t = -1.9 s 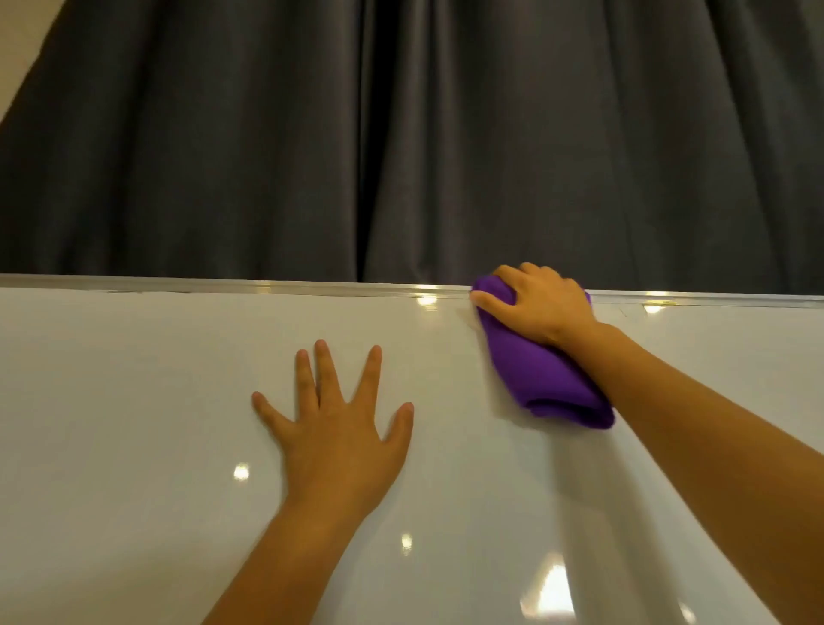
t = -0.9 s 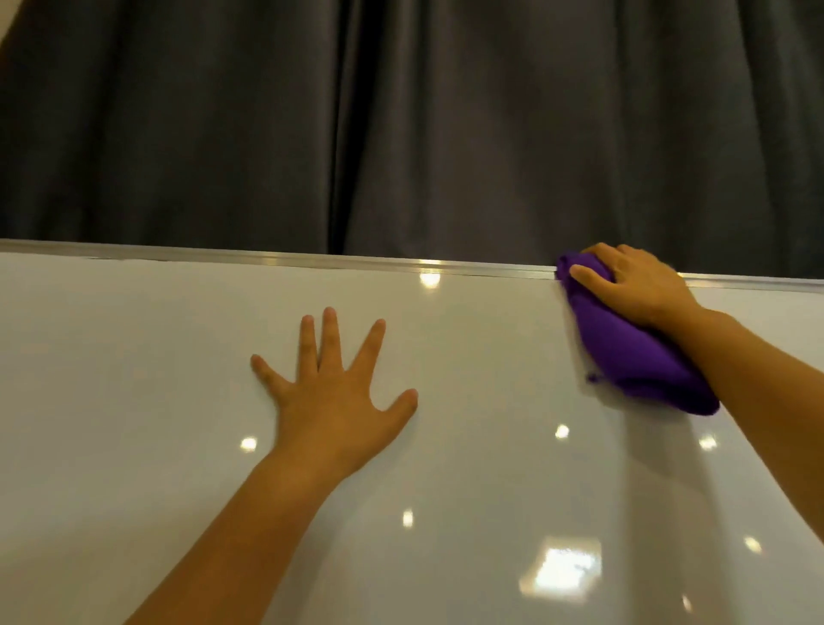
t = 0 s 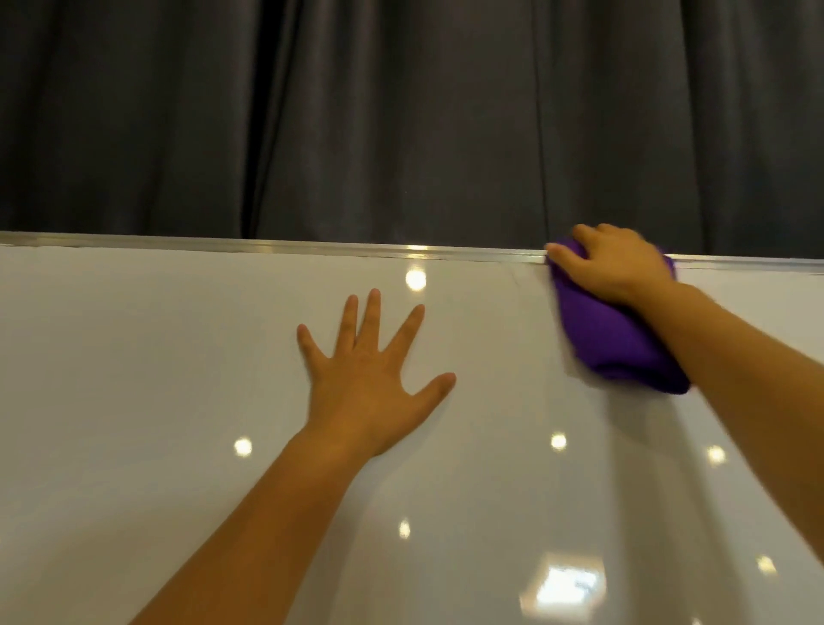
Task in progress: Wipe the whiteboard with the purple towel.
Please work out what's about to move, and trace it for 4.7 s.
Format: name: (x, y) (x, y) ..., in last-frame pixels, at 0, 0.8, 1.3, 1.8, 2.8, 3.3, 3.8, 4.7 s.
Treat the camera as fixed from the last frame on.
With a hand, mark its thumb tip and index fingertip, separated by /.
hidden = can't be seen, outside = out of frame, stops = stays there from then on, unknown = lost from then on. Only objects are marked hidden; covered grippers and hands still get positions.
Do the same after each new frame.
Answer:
purple towel: (613, 323) (685, 323) (808, 331) (685, 331) outside outside outside outside
left hand: (449, 375)/(414, 296) (605, 352)/(545, 280) (655, 364)/(592, 291) (627, 367)/(564, 294) (813, 401)/(745, 331) outside/(745, 329) outside/(821, 340) outside
right hand: (549, 246)/(574, 241) (635, 248)/(635, 248) (746, 255)/(731, 260) (642, 269)/(646, 254) (792, 299)/(778, 270) (820, 289)/(813, 270) outside outside

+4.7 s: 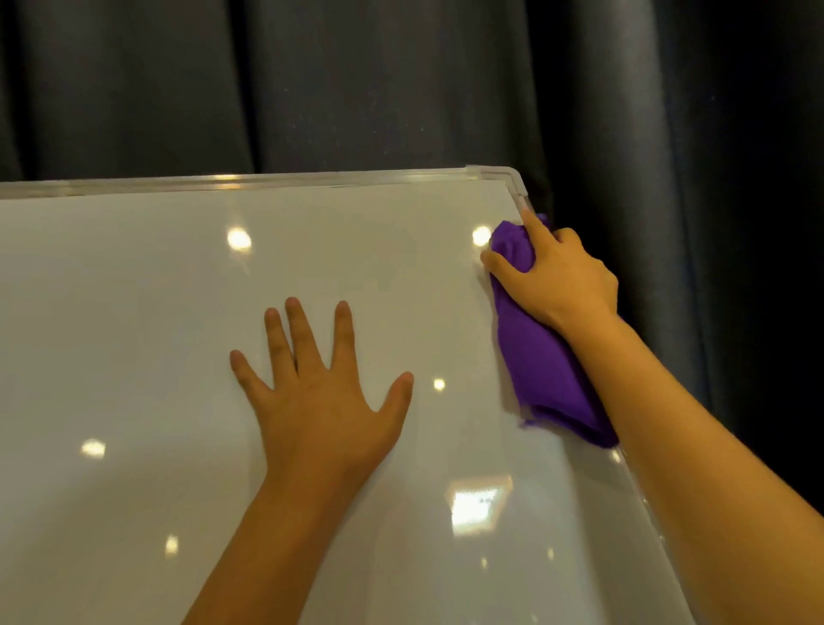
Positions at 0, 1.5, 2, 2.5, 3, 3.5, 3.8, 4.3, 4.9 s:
purple towel: (546, 341) (581, 497) outside outside outside outside outside hidden outside
left hand: (403, 365)/(332, 293) outside/(379, 518) outside/(364, 555) outside outside outside outside outside outside
right hand: (488, 251)/(528, 210) (526, 373)/(588, 319) outside/(637, 604) outside outside outside outside outside outside

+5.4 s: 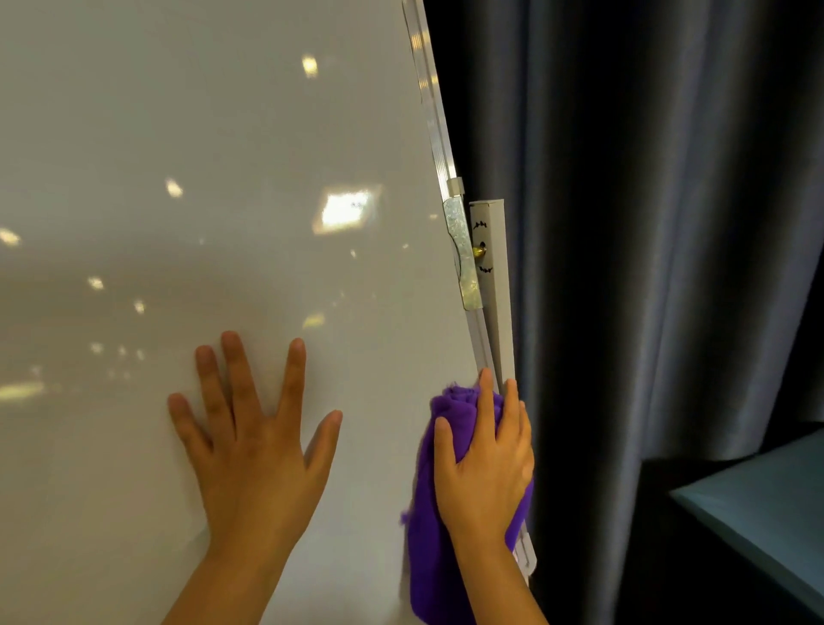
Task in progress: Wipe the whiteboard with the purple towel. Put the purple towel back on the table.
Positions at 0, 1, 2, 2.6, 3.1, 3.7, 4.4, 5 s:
purple towel: (457, 509) (458, 422) (478, 462) (595, 552) outside outside outside outside
left hand: (333, 414)/(288, 342) (411, 538)/(434, 466) (408, 454)/(427, 454) (451, 428)/(466, 405) (707, 315)/(748, 283) outside outside outside
right hand: (440, 411)/(485, 372) (471, 362)/(518, 299) (502, 446)/(487, 429) (603, 395)/(569, 386) outside unknown

